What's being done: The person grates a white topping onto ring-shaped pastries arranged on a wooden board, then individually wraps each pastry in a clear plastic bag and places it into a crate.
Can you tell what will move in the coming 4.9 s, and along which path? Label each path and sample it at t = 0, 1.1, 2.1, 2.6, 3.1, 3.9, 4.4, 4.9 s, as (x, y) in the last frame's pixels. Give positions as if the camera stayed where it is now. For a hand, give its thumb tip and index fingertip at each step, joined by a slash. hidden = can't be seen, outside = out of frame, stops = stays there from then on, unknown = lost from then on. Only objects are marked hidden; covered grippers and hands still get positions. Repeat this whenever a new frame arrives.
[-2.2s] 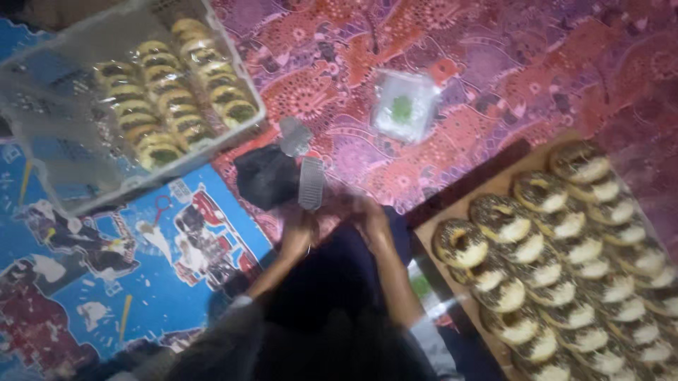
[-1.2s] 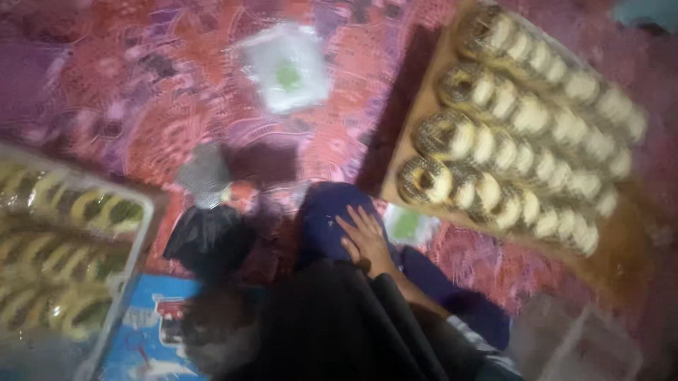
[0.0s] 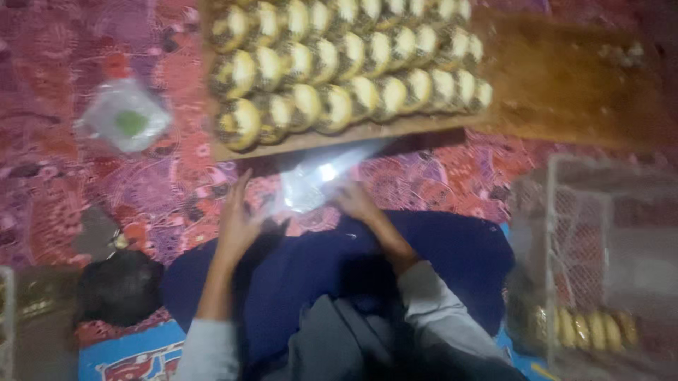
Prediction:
clear plastic bag with green logo: (305, 190) (310, 216) (328, 212) (322, 191) (286, 208) (295, 211) (287, 193) (262, 182)
left hand: (264, 205)/(244, 179) (287, 203)/(282, 203) (304, 205)/(305, 202) (312, 179)/(311, 169) (269, 204)/(265, 201) (315, 185)/(305, 155) (277, 198)/(270, 181) (232, 195)/(233, 161)
right hand: (333, 193)/(328, 189) (321, 199)/(326, 192) (468, 213)/(478, 200) (468, 219)/(490, 201) (289, 208)/(288, 197) (293, 219)/(278, 194) (271, 199)/(256, 166) (250, 209)/(234, 175)

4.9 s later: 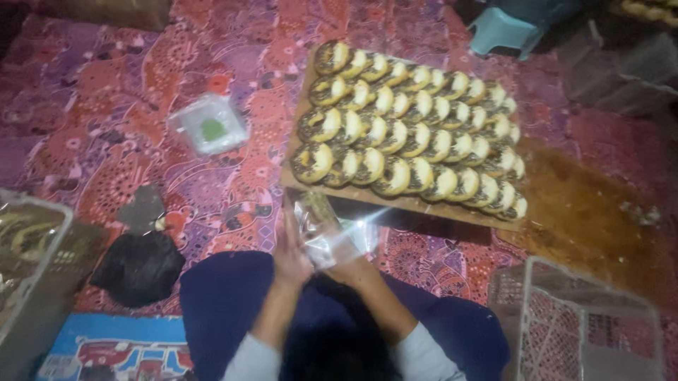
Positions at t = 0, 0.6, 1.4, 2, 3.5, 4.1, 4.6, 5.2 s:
ring pastry with chocolate and white topping: (311, 162) (326, 173) (297, 195) (248, 277) (278, 312) (306, 261) (395, 278) (400, 270)
clear plastic bag with green logo: (318, 224) (251, 200) (293, 194) (243, 269) (277, 307) (307, 260) (395, 278) (400, 270)
clear plastic bag with green logo: hidden hidden hidden hidden hidden (352, 229) (348, 244) (332, 223)
left hand: (290, 229)/(298, 202) (227, 188)/(243, 177) (314, 232)/(269, 214) (233, 258)/(241, 252) (249, 290)/(254, 290) (289, 279)/(288, 278) (340, 226)/(341, 217) (307, 217)/(307, 207)
right hand: (303, 242)/(302, 211) (321, 192)/(342, 153) (290, 207)/(314, 169) (266, 263)/(272, 256) (284, 267)/(270, 273) (323, 260)/(318, 254) (390, 240)/(395, 244) (342, 218)/(343, 201)

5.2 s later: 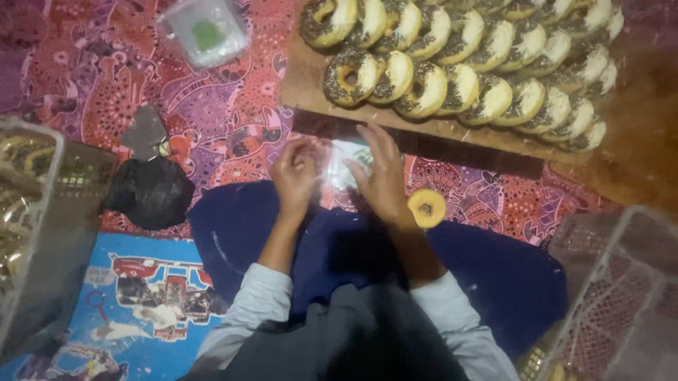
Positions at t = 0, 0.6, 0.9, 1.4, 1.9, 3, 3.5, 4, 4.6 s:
ring pastry with chocolate and white topping: (351, 77) (351, 77) (351, 77) (333, 96) (297, 127) (229, 292) (217, 291) (251, 268) (309, 225)
clear plastic bag with green logo: (337, 165) (339, 172) (322, 151) (254, 118) (291, 113) (233, 278) (222, 281) (253, 262) (309, 225)
left hand: (310, 150)/(310, 135) (328, 159)/(328, 157) (295, 134)/(297, 121) (232, 109)/(245, 96) (266, 114)/(293, 94) (224, 242)/(226, 232) (212, 262)/(215, 246) (228, 237)/(241, 232) (293, 239)/(293, 240)
right hand: (352, 157)/(356, 134) (343, 173)/(343, 162) (310, 174)/(306, 158) (341, 129)/(366, 71) (294, 160)/(321, 109) (241, 259)/(240, 251) (285, 211)/(281, 201) (276, 222)/(269, 226) (334, 200)/(339, 187)

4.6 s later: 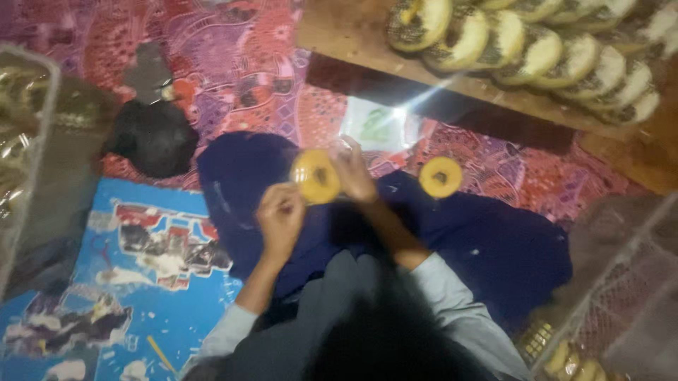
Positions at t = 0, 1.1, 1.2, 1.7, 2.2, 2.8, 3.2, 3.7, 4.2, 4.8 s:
ring pastry with chocolate and white topping: (316, 176) (453, 174) stops
ring pastry with chocolate and white topping: (418, 21) (418, 21) (418, 21) (405, 12) (366, 78) (357, 68) (342, 98) (266, 226) (273, 227) (260, 225)
clear plastic bag with green logo: (316, 176) (453, 174) stops
clear plastic bag with green logo: (378, 125) (378, 139) (394, 125) (322, 76) (351, 68) (358, 66) (347, 101) (272, 213) (282, 216) (266, 215)
left hand: (298, 191)/(298, 192) (367, 122)/(367, 110) (381, 141)/(380, 129) (310, 66)/(308, 47) (306, 52)/(316, 31) (367, 87)/(358, 67) (370, 167)/(361, 146) (252, 195)/(258, 187) (258, 206)/(263, 194) (253, 208)/(256, 194)
right hand: (342, 154)/(347, 140) (391, 138)/(395, 127) (390, 132)/(393, 106) (401, 72)/(434, 16) (370, 120)/(399, 63) (369, 99)/(393, 50) (352, 131)/(370, 83) (276, 204)/(274, 196) (315, 139)/(316, 122) (322, 192)/(315, 170)

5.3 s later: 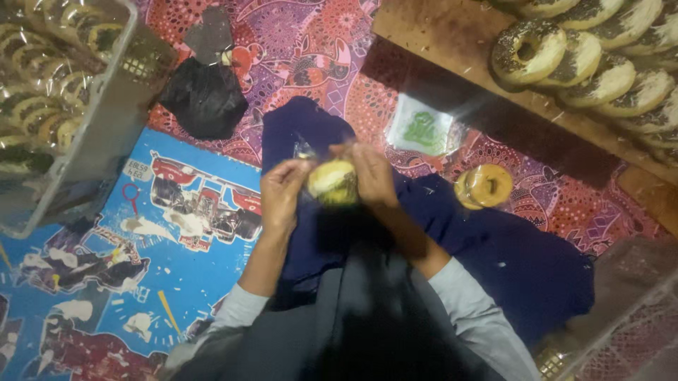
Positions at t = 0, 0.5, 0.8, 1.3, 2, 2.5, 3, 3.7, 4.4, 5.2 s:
ring pastry with chocolate and white topping: (474, 190) (474, 190) (474, 190) (485, 195) outside (627, 363) (579, 339) stops
ring pastry with chocolate and white topping: (488, 185) (488, 185) (488, 185) (490, 191) outside (638, 367) (594, 348) stops
ring pastry with chocolate and white topping: (333, 182) (318, 158) (416, 170) (480, 183) outside (646, 371) (607, 358) stops
ring pastry with chocolate and white topping: (529, 52) (529, 52) (529, 52) (529, 52) (529, 52) (529, 52) (529, 52) (529, 52) (529, 52) (523, 21)
clear plastic bag with green logo: (474, 190) (474, 190) (474, 190) (492, 196) outside (658, 370) (613, 344) (613, 344) (613, 344) hidden
clear plastic bag with green logo: (488, 185) (488, 185) (488, 185) (497, 191) outside (671, 374) (632, 354) (632, 354) (632, 354) hidden
clear plastic bag with green logo: (331, 178) (326, 156) (439, 170) (509, 186) outside outside (647, 365) (647, 365) (647, 365) hidden
clear plastic bag with green logo: hidden hidden hidden hidden (468, 141) (415, 124) (443, 114) (483, 101) (500, 73) (415, 39)
left hand: (300, 164)/(305, 163) (298, 177)/(298, 185) (388, 169)/(380, 173) (456, 188)/(455, 197) (506, 197)/(497, 193) (436, 98)/(432, 93) (439, 103)/(438, 97) (457, 89)/(460, 76) (472, 125)/(472, 106) (382, 3)/(410, 1)
right hand: (362, 146)/(347, 153) (383, 147)/(392, 137) (438, 168)/(442, 153) (493, 187)/(499, 171) (591, 327)/(607, 331) (630, 322)/(626, 322) (477, 111)/(494, 94) (502, 113)/(507, 93) (470, 119)/(476, 95) (502, 71)/outside

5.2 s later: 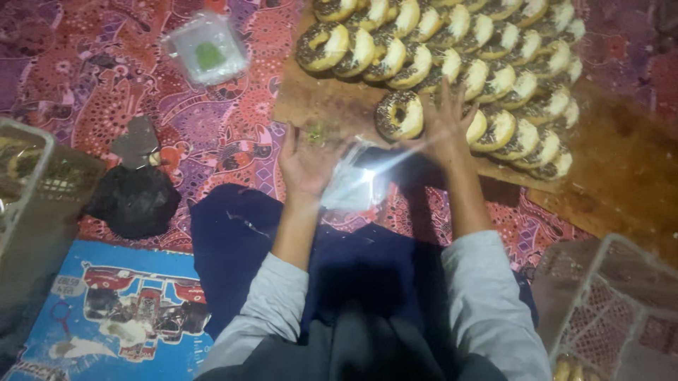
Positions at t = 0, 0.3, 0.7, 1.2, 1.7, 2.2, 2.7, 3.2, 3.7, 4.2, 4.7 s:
ring pastry with chocolate and white topping: (400, 115) (370, 173) (346, 129) (264, 231) (246, 279) (251, 253) (240, 229) (285, 225) (402, 211) (424, 217) (424, 217)
clear plastic bag with green logo: (320, 146) (312, 140) (341, 130) (256, 232) (234, 282) (243, 251) (235, 231) (284, 224) (402, 210) (424, 217) (424, 217)
clear plastic bag with green logo: hidden hidden hidden (345, 188) (345, 188) (345, 188) (345, 188) (345, 188) (358, 192) (358, 183) (367, 200)
left hand: (289, 126)/(309, 121) (277, 129)/(304, 114) (343, 157)/(337, 134) (241, 236)/(242, 228) (229, 256)/(231, 248) (211, 260)/(201, 245) (211, 245)/(217, 247) (274, 243)/(274, 244) (348, 174)/(348, 172) (352, 176)/(344, 164) (352, 192)/(347, 190)
right hand: (399, 151)/(426, 93) (358, 193)/(385, 151) (335, 155)/(362, 119) (279, 229)/(279, 217) (232, 252)/(214, 238) (263, 258)/(256, 236) (270, 209)/(270, 219) (324, 213)/(325, 208) (415, 195)/(431, 186) (365, 178)/(364, 176) (370, 197)/(367, 192)

